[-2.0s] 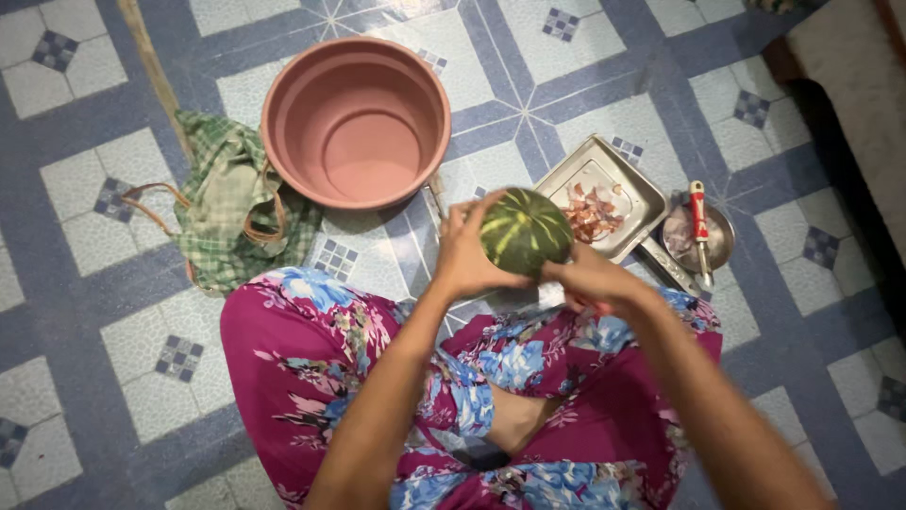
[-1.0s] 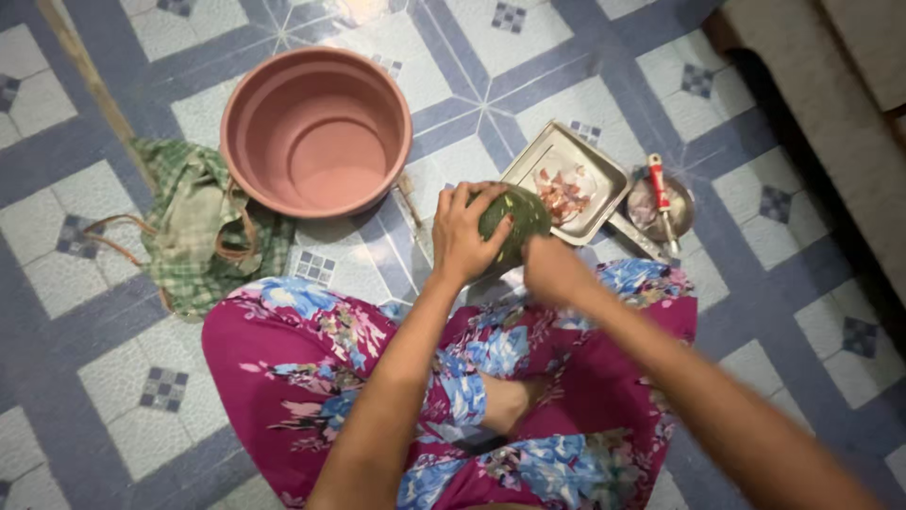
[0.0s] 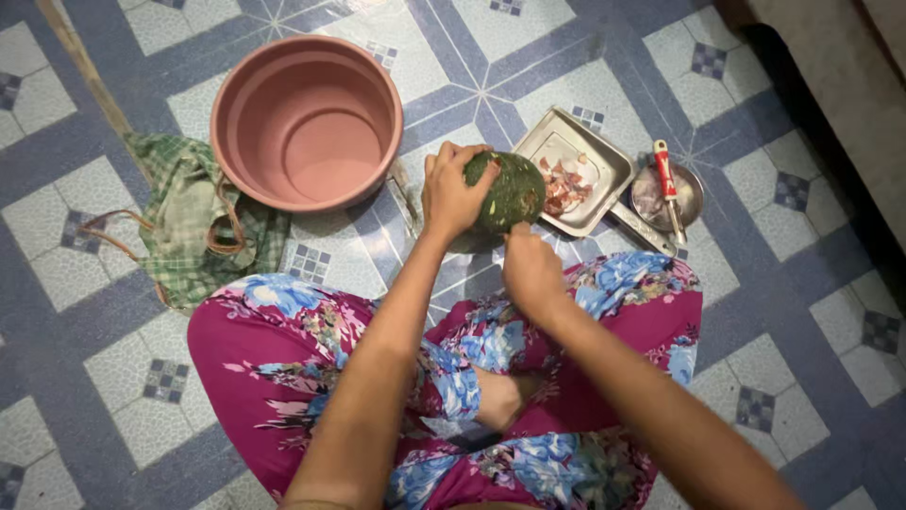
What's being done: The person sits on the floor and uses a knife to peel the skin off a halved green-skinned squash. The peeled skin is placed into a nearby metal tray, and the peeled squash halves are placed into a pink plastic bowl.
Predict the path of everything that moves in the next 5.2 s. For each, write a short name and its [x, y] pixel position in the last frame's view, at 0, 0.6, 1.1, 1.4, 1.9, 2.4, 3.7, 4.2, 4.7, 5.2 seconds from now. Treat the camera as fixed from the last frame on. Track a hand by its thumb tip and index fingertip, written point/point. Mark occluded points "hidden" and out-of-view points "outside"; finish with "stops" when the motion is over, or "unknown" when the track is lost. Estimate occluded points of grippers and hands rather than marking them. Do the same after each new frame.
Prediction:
green squash with yellow flesh: [504, 193] [472, 178] [478, 163] [477, 168] [472, 170] [474, 168] [489, 180] stops
red-handled knife: [507, 235] [502, 218] [498, 204] [492, 213] [491, 212] [488, 209] [508, 228] [504, 230] [499, 232] [577, 159]
left hand: [495, 168]/[489, 150] [459, 173]/[451, 139] [465, 157]/[454, 123] [466, 162]/[453, 125] [484, 182]/[448, 124] [484, 179]/[447, 125] [496, 183]/[466, 131] [500, 194]/[475, 141] [492, 189]/[469, 135] [494, 201]/[465, 135]
right hand: [510, 238]/[521, 244] [513, 229]/[513, 228] [502, 223]/[509, 219] [490, 224]/[502, 215] [490, 220]/[501, 218] [488, 224]/[500, 218] [512, 250]/[525, 245] [515, 247]/[519, 248] [499, 243]/[509, 235] [535, 198]/[559, 201]

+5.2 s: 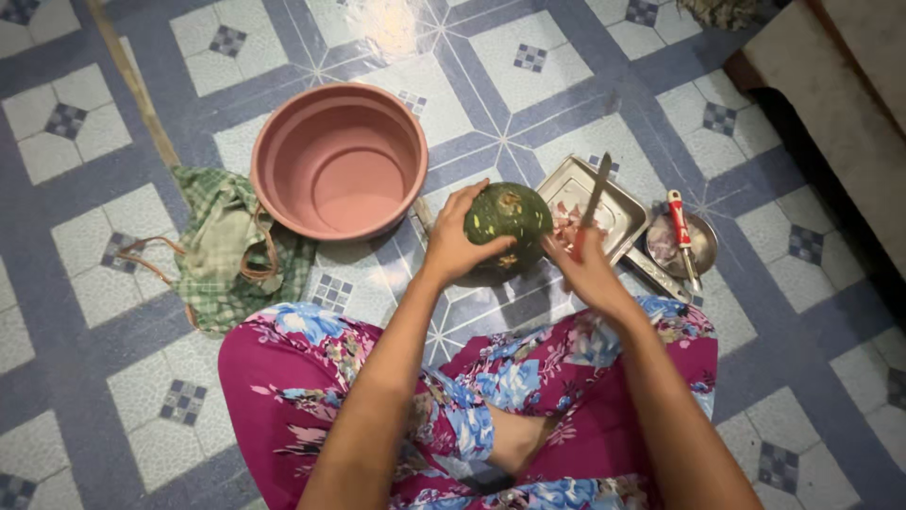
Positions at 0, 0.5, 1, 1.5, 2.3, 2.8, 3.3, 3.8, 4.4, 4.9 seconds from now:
green squash with yellow flesh: [507, 227] [510, 227] [510, 226] [511, 240] [531, 259] [534, 264] [533, 264] [552, 257] [540, 271] [521, 252]
yellow-fleshed squash half: hidden hidden hidden hidden [461, 236] [459, 245] [439, 238] [445, 230] stops
red-handled knife: [592, 207] [561, 187] [563, 189] [528, 166] [591, 222] [600, 223] [599, 223] [622, 217] [587, 212] [665, 211]
left hand: [511, 243]/[486, 181] [507, 269]/[489, 188] [511, 266]/[484, 197] [506, 282]/[493, 209] [480, 266]/[431, 201] [459, 283]/[422, 215] [438, 297]/[378, 227] [494, 287]/[460, 216] [538, 324]/[493, 222] [528, 299]/[468, 217]
right hand: [550, 241]/[573, 245] [510, 219]/[543, 213] [513, 220]/[548, 207] [512, 236]/[542, 196] [554, 267]/[579, 260] [564, 261]/[584, 253] [571, 258]/[574, 248] [602, 252]/[597, 240] [597, 248]/[562, 242] [684, 208]/[643, 226]

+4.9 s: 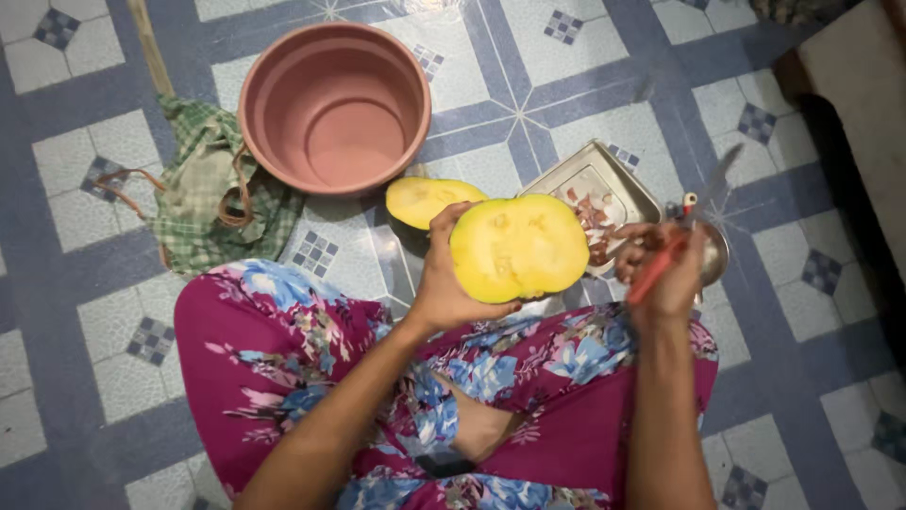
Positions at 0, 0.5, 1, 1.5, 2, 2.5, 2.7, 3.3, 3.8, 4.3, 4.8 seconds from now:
green squash with yellow flesh: [518, 249] [522, 261] [503, 266] [505, 280] [511, 278] [511, 280] [517, 272] [541, 251] [583, 219] [578, 217] [593, 215]
yellow-fleshed squash half: [432, 207] [432, 207] [432, 207] [432, 207] [432, 207] [432, 207] [432, 207] [432, 207] [445, 217] [448, 218] [495, 191]
red-handled knife: [685, 227] [625, 261] [512, 282] [641, 251] [663, 212] [633, 218] [629, 215] [564, 322] [578, 304] [579, 301] [585, 295]
left hand: [517, 301]/[466, 202] [521, 312]/[478, 210] [507, 305]/[487, 217] [509, 325]/[506, 234] [509, 323]/[511, 230] [510, 321]/[512, 233] [521, 315]/[497, 227] [497, 259]/[456, 185] [398, 205]/[375, 207] [406, 200]/[405, 201] [469, 185]/[446, 173]
right hand: [707, 227]/[657, 239] [601, 244]/[605, 237] [501, 304]/[502, 268] [604, 239]/[614, 231] [616, 235]/[637, 218] [602, 230]/[606, 224] [603, 233]/[604, 227] [590, 263]/[554, 254] [639, 244]/[599, 239] [632, 243]/[593, 233] [642, 244]/[604, 233]

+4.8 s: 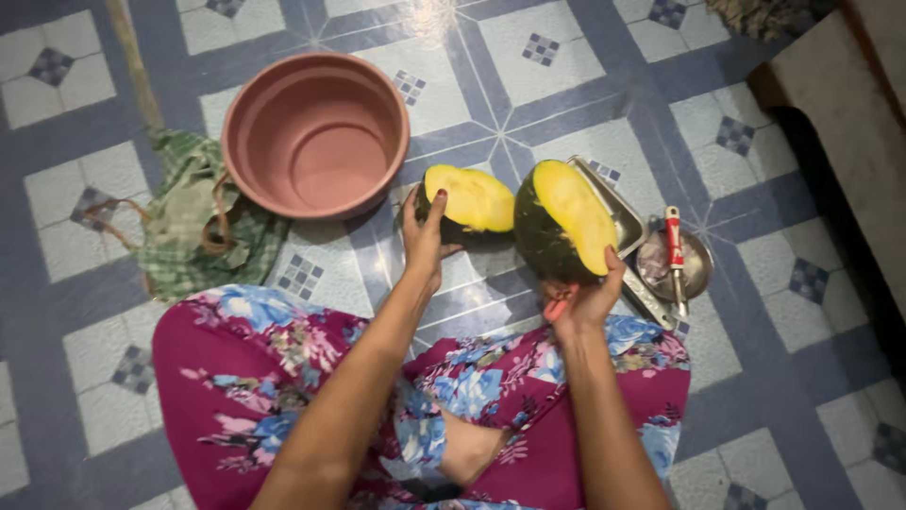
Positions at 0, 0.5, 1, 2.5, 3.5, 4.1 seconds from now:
green squash with yellow flesh: [563, 222] [562, 219] [563, 227] [445, 270] [418, 273] [421, 258]
yellow-fleshed squash half: [469, 203] [470, 171] stops
red-handled knife: [559, 302] [559, 298] [561, 306] [519, 264] [460, 254] hidden
pink plastic bowl: [316, 136] [316, 136] [332, 193] [431, 283] stops
left hand: [441, 197]/[421, 187] [449, 199]/[417, 178] [387, 246]/[384, 245] [364, 247]/[411, 242] [340, 256]/[406, 213] [367, 270]/[407, 233]
right hand: [611, 249]/[575, 240] [609, 242]/[570, 238] [612, 252]/[577, 240] [529, 279]/[513, 265] [447, 322]/[476, 268] [465, 326]/[474, 301]

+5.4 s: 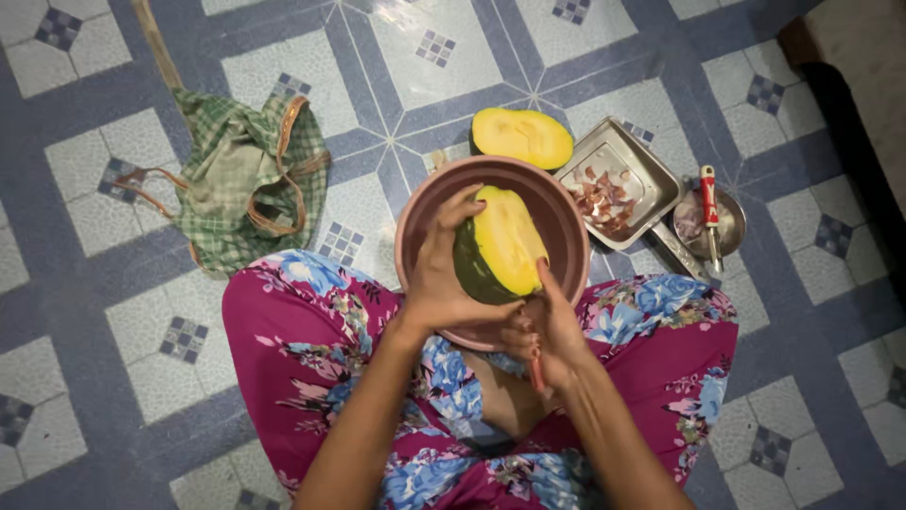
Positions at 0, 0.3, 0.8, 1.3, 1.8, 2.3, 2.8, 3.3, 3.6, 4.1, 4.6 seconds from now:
green squash with yellow flesh: [498, 245] [502, 247] [503, 250] [499, 253] [504, 256] [513, 255] [506, 252] [467, 245] [463, 236] stops
red-handled knife: [535, 340] [543, 336] [544, 337] [543, 337] [541, 337] [529, 309] [530, 304] [558, 291] [556, 292] [688, 196] [678, 222]
left hand: [520, 301]/[479, 203] [517, 305]/[485, 202] [513, 309]/[496, 206] [508, 305]/[498, 206] [511, 307]/[500, 205] [520, 296]/[488, 201] [520, 292]/[477, 197] [465, 237]/[441, 194] [402, 216]/[433, 200] [402, 219]/[430, 202] [405, 217]/[441, 202]
right hand: [543, 257]/[511, 301] [544, 266]/[528, 310] [535, 267]/[527, 307] [527, 268]/[536, 314] [526, 272]/[536, 309] [529, 269]/[529, 304] [539, 272]/[524, 303] [566, 262]/[546, 275] [567, 275]/[544, 287] [695, 186]/[675, 226] [650, 190]/[667, 216]

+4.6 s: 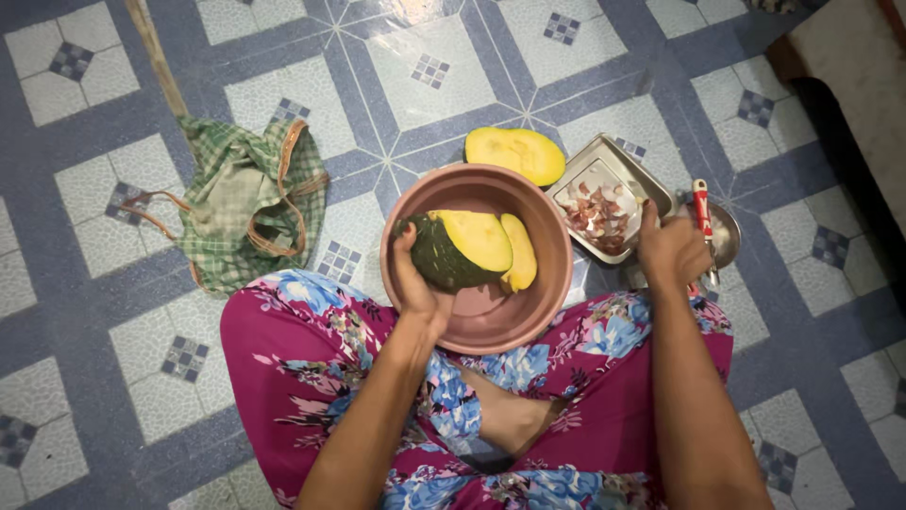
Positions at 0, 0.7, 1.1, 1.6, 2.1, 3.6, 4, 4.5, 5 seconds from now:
green squash with yellow flesh: [456, 248] [457, 246] [470, 257] [467, 265] [464, 261] [456, 233] [478, 230] [497, 229] [488, 230]
red-handled knife: [677, 234] [678, 206] [553, 243] [526, 225] [509, 219] [483, 301] hidden hidden hidden
left hand: [406, 230]/[441, 216] [408, 229]/[444, 216] [411, 235]/[464, 210] [400, 238]/[466, 214] [398, 228]/[468, 217] [473, 261]/[402, 217] [465, 265]/[435, 209] [500, 281]/[448, 185] [506, 285]/[445, 187]
right hand: [648, 203]/[665, 228] [682, 216]/[684, 216] [550, 273]/[550, 262] [511, 301]/[543, 244] [490, 309]/[523, 226] [501, 274]/[478, 273] [531, 272]/[511, 300] [528, 259]/[512, 266] [526, 275]/[519, 305]

